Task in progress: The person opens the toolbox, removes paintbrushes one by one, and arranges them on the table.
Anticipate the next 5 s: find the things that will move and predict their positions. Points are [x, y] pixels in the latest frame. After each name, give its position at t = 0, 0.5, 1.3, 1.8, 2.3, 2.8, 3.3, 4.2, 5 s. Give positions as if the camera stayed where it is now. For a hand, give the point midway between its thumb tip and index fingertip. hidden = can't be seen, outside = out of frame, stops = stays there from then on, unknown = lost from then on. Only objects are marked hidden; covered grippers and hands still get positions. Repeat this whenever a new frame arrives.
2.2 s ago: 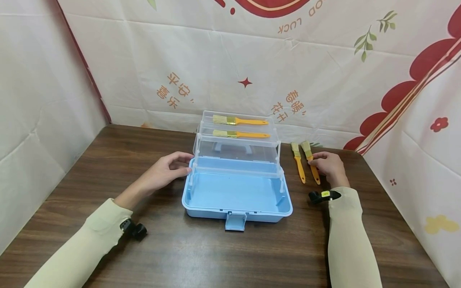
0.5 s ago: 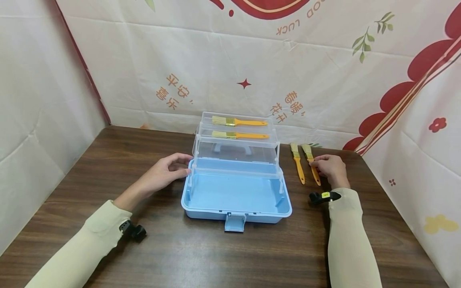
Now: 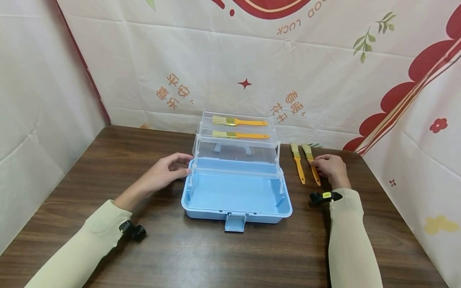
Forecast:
right hand: [320, 162] [321, 158] [309, 142] [299, 145] [288, 164] stops

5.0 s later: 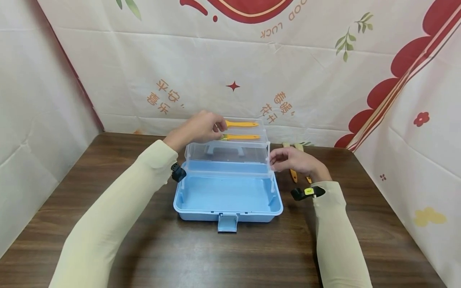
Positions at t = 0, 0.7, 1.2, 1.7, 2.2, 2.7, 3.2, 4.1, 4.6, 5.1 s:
narrow yellow-handled paintbrush: [232, 137] [231, 137] [231, 136] [230, 136] [230, 134] [227, 129] [226, 128] [205, 123] [181, 126] [164, 134]
left hand: [232, 134] [228, 137] [225, 137] [224, 138] [223, 135] [223, 129] [225, 123] [208, 114] [184, 113] [170, 117]

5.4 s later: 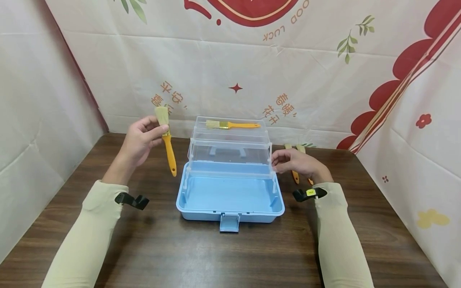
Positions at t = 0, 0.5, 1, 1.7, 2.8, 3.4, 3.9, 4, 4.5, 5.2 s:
narrow yellow-handled paintbrush: [168, 142] [173, 157] [172, 166] [172, 170] stops
left hand: [175, 126] [182, 141] [183, 152] [183, 159] [182, 160] [182, 160] [182, 160] [182, 160] [182, 159] [182, 149]

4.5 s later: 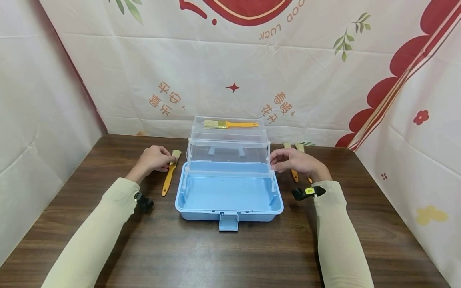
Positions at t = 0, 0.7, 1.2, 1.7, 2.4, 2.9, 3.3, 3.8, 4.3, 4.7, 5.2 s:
left hand: [180, 159] [181, 149] [186, 140] [196, 135] [218, 121] [225, 117] [228, 118] [228, 120] [228, 124] stops

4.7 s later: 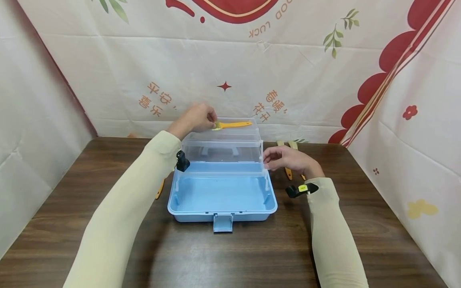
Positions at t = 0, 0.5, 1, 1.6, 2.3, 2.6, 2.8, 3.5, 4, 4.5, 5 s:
wide yellow-handled paintbrush: [225, 125] [225, 125] [225, 123] [222, 123] [218, 119] [217, 116] [214, 114] [199, 122] [181, 126] [166, 137] [150, 135]
left hand: [222, 125] [222, 125] [222, 125] [220, 125] [217, 117] [215, 115] [213, 113] [198, 113] [182, 112] [171, 122] [154, 118]

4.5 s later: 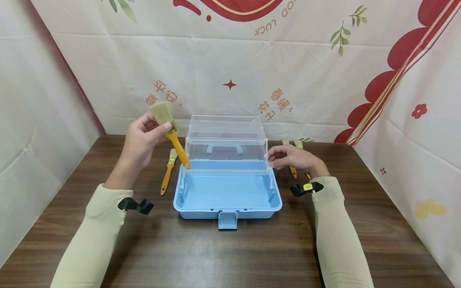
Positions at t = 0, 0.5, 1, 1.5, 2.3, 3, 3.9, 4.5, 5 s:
wide yellow-handled paintbrush: [171, 134] [156, 132] [144, 136] [146, 150] [152, 162] [152, 166] stops
left hand: [177, 120] [160, 116] [151, 117] [158, 132] [164, 147] [163, 151] [161, 154] stops

